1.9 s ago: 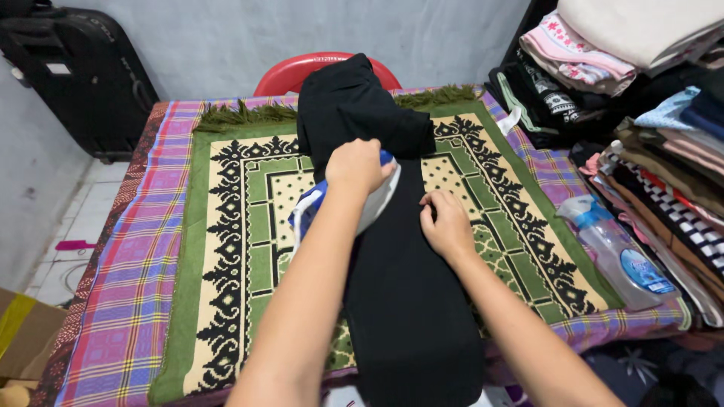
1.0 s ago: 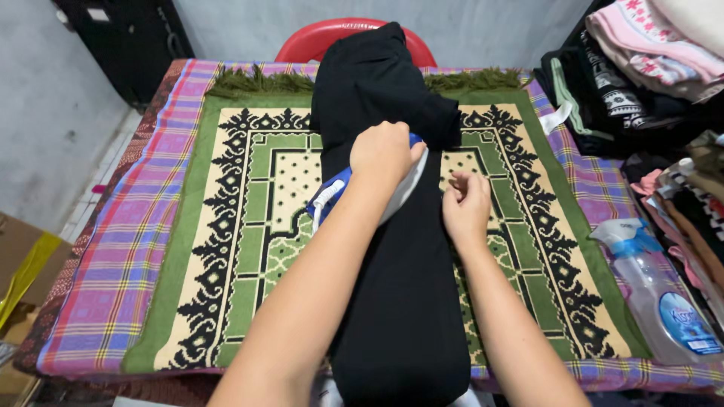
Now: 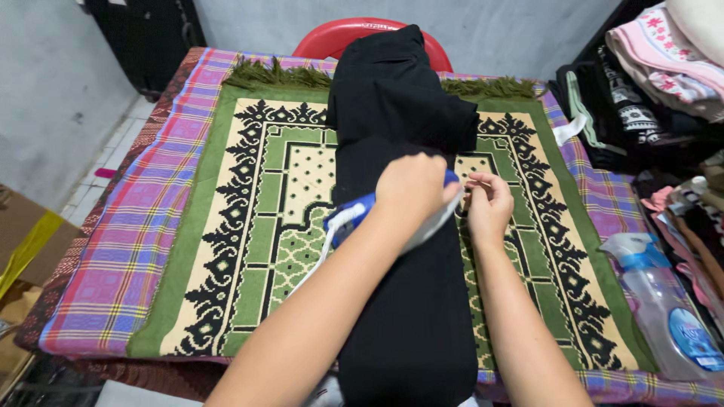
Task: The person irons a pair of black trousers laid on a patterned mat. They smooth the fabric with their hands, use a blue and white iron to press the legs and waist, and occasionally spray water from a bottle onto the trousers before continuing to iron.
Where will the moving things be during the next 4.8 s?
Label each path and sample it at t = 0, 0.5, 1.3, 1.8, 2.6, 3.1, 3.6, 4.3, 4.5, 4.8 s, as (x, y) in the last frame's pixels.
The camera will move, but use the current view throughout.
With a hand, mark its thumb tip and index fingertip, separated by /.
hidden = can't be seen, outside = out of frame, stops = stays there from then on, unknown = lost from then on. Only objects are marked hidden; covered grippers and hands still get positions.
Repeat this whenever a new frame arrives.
blue and white iron: (396, 214) (395, 204) (399, 203) (352, 218) (229, 229) stops
black trousers: (405, 220) (405, 220) (405, 220) (405, 220) (405, 220) (398, 213) (398, 220) (402, 238) (408, 238) (408, 226)
left hand: (458, 188)/(433, 179) (457, 175)/(433, 169) (460, 176)/(436, 168) (409, 178)/(385, 175) (281, 196)/(255, 148) (346, 256)/(329, 225) (345, 292)/(346, 249) (349, 337)/(360, 327) (352, 351)/(359, 342) (363, 399)/(371, 397)
right hand: (478, 187)/(472, 177) (484, 188)/(487, 176) (484, 188)/(482, 178) (480, 190)/(477, 181) (437, 202)/(466, 190) (432, 217)/(452, 218) (440, 237)/(456, 205) (473, 339)/(461, 323) (493, 355)/(482, 330) (491, 393)/(478, 372)

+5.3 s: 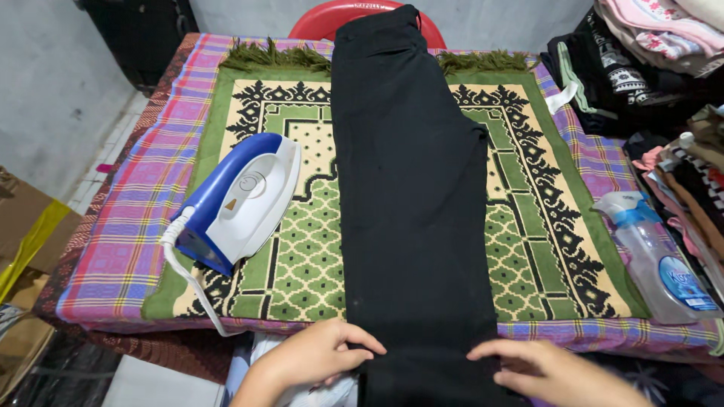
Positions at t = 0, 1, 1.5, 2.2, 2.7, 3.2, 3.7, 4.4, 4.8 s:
black trousers: (413, 198) (408, 176) (412, 183) (415, 154) (420, 152) (416, 154) (409, 172) (412, 197) (412, 197)
left hand: (370, 358)/(384, 359) (360, 209)/(353, 185) (361, 205)/(353, 185) (389, 83)/(371, 75) (403, 79)/(398, 77) (413, 87)/(392, 81) (384, 151)/(365, 117) (360, 232)/(345, 196) (361, 293)/(344, 259)
right hand: (496, 380)/(477, 362) (480, 141)/(485, 154) (480, 146)/(485, 151) (482, 138)/(486, 146) (491, 137)/(493, 154) (477, 131)/(498, 130) (479, 144)/(496, 129) (398, 191)/(410, 154) (436, 202)/(461, 169)

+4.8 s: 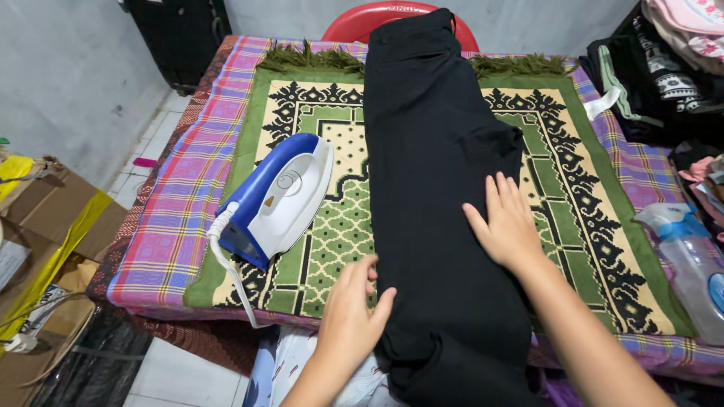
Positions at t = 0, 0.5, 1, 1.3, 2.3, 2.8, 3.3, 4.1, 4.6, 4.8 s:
blue and white iron: (278, 198) (278, 198) (278, 198) (278, 198) (278, 198) (278, 198) (278, 198) (323, 215) (412, 202) (436, 181)
clear spray bottle with blue nozzle: (696, 271) (696, 271) (696, 271) (696, 271) (586, 188) (580, 193) (653, 313) (703, 272) (719, 271) (719, 271)
left hand: (391, 293)/(375, 259) (400, 312)/(381, 272) (398, 318)/(380, 315) (382, 280)/(359, 285) (369, 250)/(351, 264) (366, 251)/(347, 266) (352, 229)/(336, 244) (373, 172)/(349, 164) (478, 166)/(446, 164) (501, 144)/(471, 143)
right hand: (468, 208)/(495, 176) (509, 245)/(516, 225) (508, 252)/(521, 233) (625, 224)/(645, 199) (580, 92)/(557, 101) (580, 105)/(561, 115) (615, 254)/(617, 236) (653, 233)/(717, 207) (635, 288)/(599, 270) (614, 324)/(576, 308)

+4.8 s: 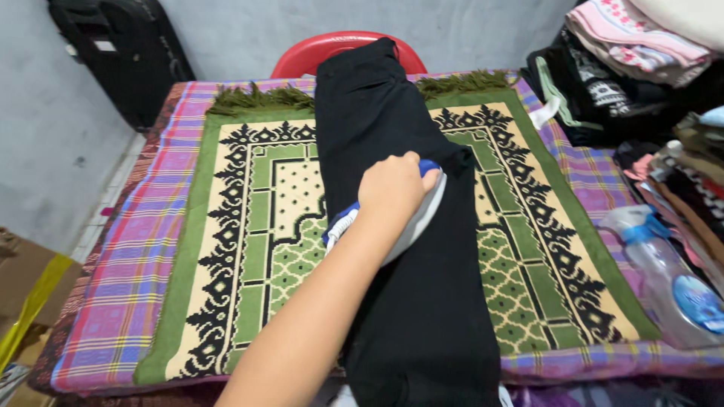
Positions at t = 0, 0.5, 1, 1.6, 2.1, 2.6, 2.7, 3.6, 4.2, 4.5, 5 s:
blue and white iron: (387, 213) (381, 248) (411, 200) (407, 200) (408, 212) (412, 200) (412, 198) (415, 222) (337, 226) (341, 219) (307, 215)
left hand: (438, 172)/(410, 174) (441, 229)/(407, 216) (467, 176)/(441, 164) (461, 176)/(435, 166) (461, 192)/(435, 178) (466, 174)/(440, 164) (467, 177)/(441, 164) (473, 204)/(445, 190) (383, 197)/(353, 186) (387, 190)/(360, 179) (349, 184)/(319, 174)
right hand: (543, 367)/(506, 354) (509, 382)/(476, 373) (469, 198)/(480, 193) (463, 217)/(474, 221) (487, 201)/(488, 208) (506, 194)/(500, 198) (507, 193)/(501, 198) (508, 195)/(505, 206) (410, 228)/(414, 201) (396, 250)/(408, 211) (397, 251)/(411, 213)

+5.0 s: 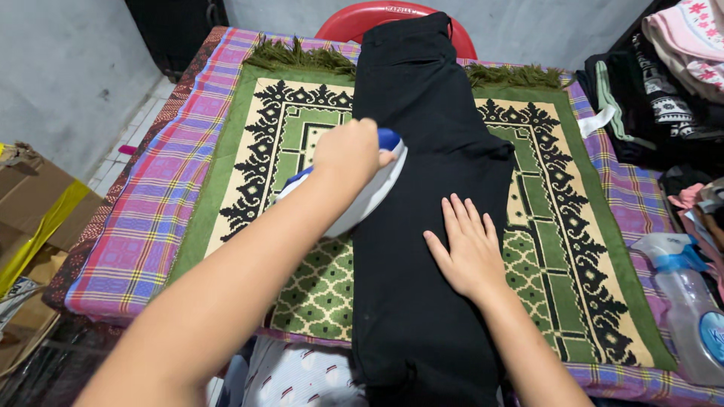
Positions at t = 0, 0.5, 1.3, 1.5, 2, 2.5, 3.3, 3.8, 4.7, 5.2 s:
blue and white iron: (345, 182) (341, 238) (387, 264) (373, 305) (397, 259) (383, 257) (398, 232) (434, 196) (380, 188) (357, 173)
left hand: (394, 157)/(365, 142) (394, 232)/(365, 203) (427, 284)/(411, 243) (415, 342)/(393, 295) (461, 251)/(432, 228) (445, 252)/(417, 228) (453, 229)/(426, 205) (487, 179)/(468, 165) (430, 167)/(404, 150) (405, 152)/(374, 137)
right hand: (429, 235)/(450, 199) (448, 238)/(460, 202) (503, 213)/(486, 202) (502, 212)/(483, 205) (482, 223)/(482, 205) (509, 214)/(500, 198) (491, 228)/(505, 196) (493, 230)/(501, 200) (479, 229)/(485, 207) (478, 230)/(484, 208)

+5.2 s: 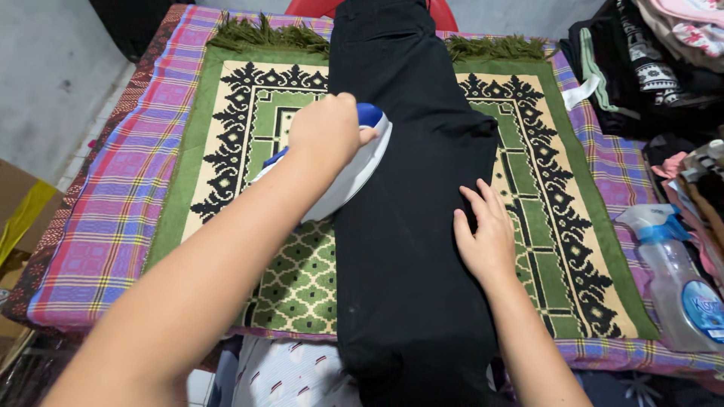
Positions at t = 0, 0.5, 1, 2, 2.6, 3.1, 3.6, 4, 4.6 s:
blue and white iron: (328, 161) (347, 204) (366, 178) (371, 231) (421, 182) (322, 194) (307, 205) (206, 209) (187, 204)
left hand: (378, 135)/(344, 121) (397, 179)/(364, 162) (414, 155)/(387, 140) (426, 220)/(396, 199) (476, 165)/(456, 151) (370, 169)/(339, 152) (355, 179)/(321, 163) (240, 165)/(189, 152) (354, 284)/(324, 300)
right hand: (459, 213)/(465, 190) (458, 214)/(464, 189) (458, 213)/(465, 189) (476, 208)/(490, 180) (496, 200)/(504, 182) (449, 211)/(458, 185) (444, 217)/(458, 185) (446, 223)/(466, 190) (463, 234)/(499, 206)

